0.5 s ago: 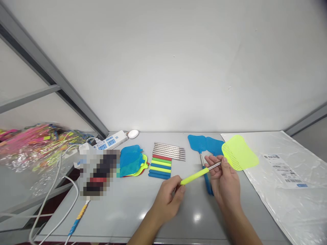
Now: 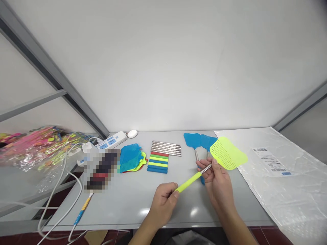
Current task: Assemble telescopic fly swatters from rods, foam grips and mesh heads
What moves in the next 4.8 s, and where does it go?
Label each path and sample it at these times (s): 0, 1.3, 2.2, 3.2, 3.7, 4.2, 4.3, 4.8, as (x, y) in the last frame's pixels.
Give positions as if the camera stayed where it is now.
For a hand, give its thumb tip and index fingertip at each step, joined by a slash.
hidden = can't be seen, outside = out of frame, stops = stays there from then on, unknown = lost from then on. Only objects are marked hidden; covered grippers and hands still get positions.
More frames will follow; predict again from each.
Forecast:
neon yellow telescopic fly swatter: (209, 166) outside outside outside outside outside outside outside
left hand: (178, 190)/(172, 203) outside outside outside unknown
right hand: (214, 160)/(208, 160) outside outside outside (254, 243)/(237, 235) outside outside (255, 227)/(245, 219)

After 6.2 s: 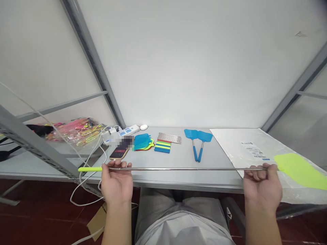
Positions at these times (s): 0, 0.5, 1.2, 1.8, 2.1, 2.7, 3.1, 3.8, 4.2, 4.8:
neon yellow telescopic fly swatter: (202, 169) (224, 169) (222, 165) (205, 164) (195, 165) (198, 167) (196, 164) (203, 171) (208, 167) (196, 147)
left hand: (105, 162)/(114, 165) (139, 164)/(152, 162) (160, 165)/(170, 161) (99, 166)/(114, 164) (95, 171)/(108, 168) (142, 165)/(153, 168) (143, 160)/(147, 160) (164, 165)/(168, 165) (185, 178)/(184, 186) (197, 162)/(191, 168)
right hand: (269, 162)/(265, 166) (246, 164)/(236, 168) (219, 160)/(210, 162) (238, 156)/(230, 158) (247, 156)/(241, 158) (217, 163)/(209, 161) (224, 159)/(211, 156) (214, 165)/(202, 161) (214, 160)/(205, 158) (201, 160)/(196, 155)

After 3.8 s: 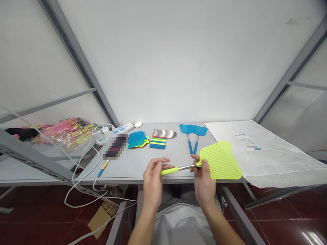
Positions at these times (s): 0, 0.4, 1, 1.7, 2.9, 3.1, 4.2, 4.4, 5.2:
neon yellow telescopic fly swatter: (196, 165) (201, 162) (190, 146) (193, 136) stops
steel telescopic rod: hidden hidden hidden hidden hidden hidden (179, 123) (193, 148) (215, 145)
blue foam grip: (157, 147) (157, 147) (157, 147) (157, 147) (157, 147) (157, 147) (157, 149) (157, 153) (185, 150)
left hand: (158, 162)/(163, 162) (179, 173)/(179, 181) (192, 157)/(186, 163) (193, 139)/(191, 144) (155, 148)/(157, 147) (152, 149)/(155, 144) (155, 151)/(157, 148) (157, 153)/(158, 151) (194, 150)/(188, 150)
right hand: (207, 159)/(196, 156) (208, 154)/(199, 152) (196, 155)/(191, 150) (200, 146)/(197, 146) (192, 144)/(191, 141) (177, 133)/(176, 133) (182, 126)/(184, 129) (194, 151)/(195, 153) (219, 147)/(223, 154)

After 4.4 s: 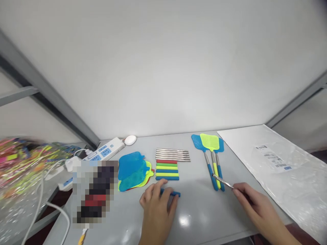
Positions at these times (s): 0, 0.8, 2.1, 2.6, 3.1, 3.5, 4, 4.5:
neon yellow telescopic fly swatter: (213, 158) (213, 158) (219, 151) (216, 156) stops
blue telescopic fly swatter: (218, 159) (218, 159) (221, 153) (220, 156) stops
steel telescopic rod: (227, 184) (252, 175) (215, 141) (213, 146) (212, 146) (210, 148) (210, 148) (219, 151)
blue foam grip: (170, 193) (210, 181) (212, 187) (210, 187) (208, 184) (208, 183) stops
left hand: (172, 196)/(173, 193) (226, 185)/(214, 183) (221, 185)/(214, 184) (218, 184)/(213, 183) (215, 185)/(214, 180) (216, 182)/(214, 178) (224, 187)/(213, 171) (220, 186)/(212, 173)
right hand: (234, 193)/(232, 192) (262, 181)/(267, 189) (218, 153)/(217, 153) (217, 157)/(217, 157) (216, 157)/(216, 158) (216, 156)/(215, 158) (215, 157)/(216, 159) (220, 159)/(225, 164)

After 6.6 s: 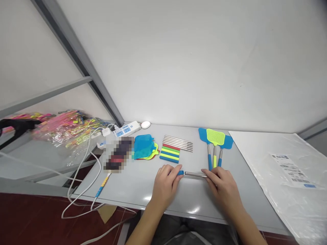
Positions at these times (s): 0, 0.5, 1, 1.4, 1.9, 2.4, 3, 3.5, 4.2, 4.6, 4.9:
steel telescopic rod: (199, 176) (194, 177) (185, 184) (181, 188) (158, 181) (137, 166) (138, 164) (195, 173) (204, 178) stops
blue foam grip: (176, 172) (177, 175) (168, 182) (169, 187) (148, 186) (134, 182) (134, 180) (183, 181) (190, 184) stops
blue mesh swatter head: (144, 146) (144, 146) (144, 146) (144, 146) (144, 146) (145, 148) (143, 138) (230, 159) (239, 170) stops
left hand: (179, 175)/(181, 166) (182, 177)/(186, 169) (142, 157)/(166, 156) (147, 159)/(176, 164) (154, 180)/(156, 188) (136, 171)/(140, 174) (136, 170)/(140, 174) (192, 175)/(195, 181) (199, 184)/(202, 178) stops
right hand: (209, 177)/(203, 172) (203, 176)/(198, 174) (185, 186)/(188, 188) (181, 191)/(184, 192) (156, 185)/(159, 175) (145, 137)/(150, 137) (144, 130)/(151, 135) (227, 164)/(225, 167) (234, 175)/(232, 188) (236, 176)/(233, 190) (232, 177)/(232, 190)

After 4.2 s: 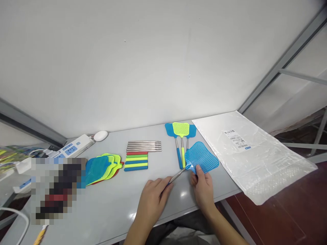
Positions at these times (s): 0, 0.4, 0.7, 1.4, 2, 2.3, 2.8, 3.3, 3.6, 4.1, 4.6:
steel telescopic rod: (174, 178) (174, 178) (175, 179) (172, 181) (176, 185) (181, 184) (189, 179) (195, 167) (195, 170) (217, 181) (197, 177)
blue foam grip: (161, 191) (161, 191) (161, 192) (154, 195) (148, 208) (144, 214) (141, 206) (102, 190) (89, 205) (105, 203) (37, 235)
blue mesh swatter head: (202, 158) (203, 158) (202, 159) (203, 162) (200, 165) (214, 161) (244, 151) (286, 152) (285, 146) hidden hidden
left hand: (170, 186)/(173, 178) (170, 186)/(172, 177) (170, 188)/(172, 180) (168, 189)/(170, 180) (176, 189)/(178, 187) (177, 188)/(177, 191) (175, 186)/(175, 186) (139, 182)/(140, 181) (134, 191)/(131, 188) (136, 192)/(139, 197) (76, 214)/(87, 220)
right hand: (198, 165)/(199, 177) (199, 165)/(200, 178) (197, 167)/(199, 179) (191, 171)/(199, 181) (179, 176)/(184, 185) (194, 168)/(200, 180) (185, 170)/(194, 183) (222, 150)/(230, 167) (216, 153)/(223, 170) (179, 177)/(193, 190) (211, 160)/(223, 176)

